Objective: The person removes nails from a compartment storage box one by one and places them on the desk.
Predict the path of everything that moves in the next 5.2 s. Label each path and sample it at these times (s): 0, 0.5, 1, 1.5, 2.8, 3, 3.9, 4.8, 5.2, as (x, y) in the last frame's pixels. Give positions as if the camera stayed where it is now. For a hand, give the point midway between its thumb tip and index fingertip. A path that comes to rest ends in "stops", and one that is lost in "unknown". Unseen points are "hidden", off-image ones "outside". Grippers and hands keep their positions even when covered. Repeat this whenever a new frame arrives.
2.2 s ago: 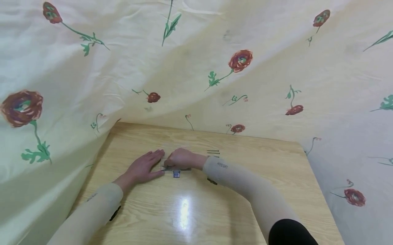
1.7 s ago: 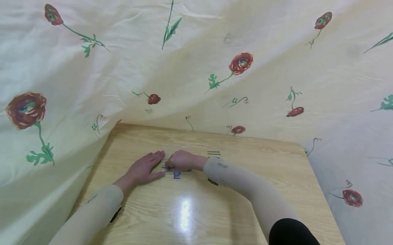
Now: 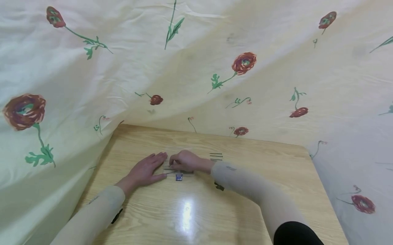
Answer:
dark metal nail: (168, 166) (193, 158) (219, 167) (217, 175) stops
right hand: (177, 167) (203, 160) (228, 169) (226, 176) (216, 169) (200, 165) (177, 170) (176, 172) (176, 173)

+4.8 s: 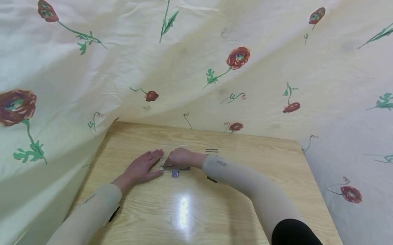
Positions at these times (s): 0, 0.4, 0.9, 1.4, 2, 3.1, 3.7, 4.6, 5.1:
dark metal nail: (166, 166) hidden hidden hidden hidden (196, 152) (212, 167) (213, 171) (214, 171)
right hand: (173, 168) (172, 169) (173, 169) (174, 168) (174, 169) (203, 154) (220, 170) (222, 172) (210, 164)

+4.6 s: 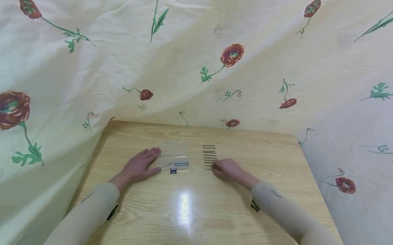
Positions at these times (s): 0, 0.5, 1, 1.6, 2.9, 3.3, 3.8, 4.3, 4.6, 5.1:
dark metal nail: (166, 165) (166, 165) (166, 165) hidden hidden (161, 158) (190, 153) (210, 165) (212, 173) (209, 174)
right hand: (219, 169) (206, 162) (177, 159) (171, 165) (171, 165) (170, 159) (198, 156) (221, 168) (220, 174) (218, 174)

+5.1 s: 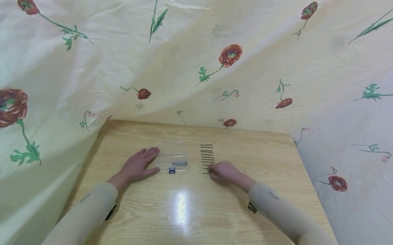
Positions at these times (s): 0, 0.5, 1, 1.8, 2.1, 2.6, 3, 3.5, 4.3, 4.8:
right hand: (216, 173) (216, 171) (210, 163) (189, 166) (188, 167) (187, 167) (186, 166) (185, 166) (184, 166) (188, 160)

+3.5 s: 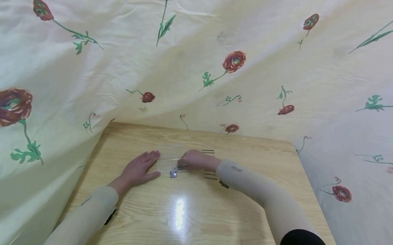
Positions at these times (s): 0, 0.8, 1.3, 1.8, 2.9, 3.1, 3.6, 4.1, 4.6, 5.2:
dark metal nail: hidden (178, 168) (181, 161) (205, 164) (211, 182) stops
right hand: (186, 169) (185, 169) (190, 163) (213, 166) (219, 182) (218, 182) (218, 182) (212, 173) (193, 167) (187, 169)

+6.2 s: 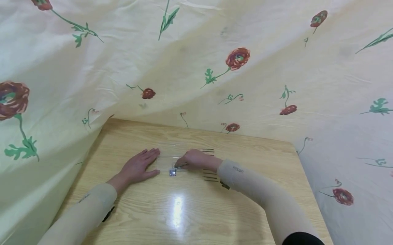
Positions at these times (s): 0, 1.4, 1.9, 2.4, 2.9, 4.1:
dark metal nail: hidden hidden hidden hidden (181, 165) (199, 160)
right hand: (184, 168) (187, 166) (189, 167) (189, 166) (190, 165) (208, 163)

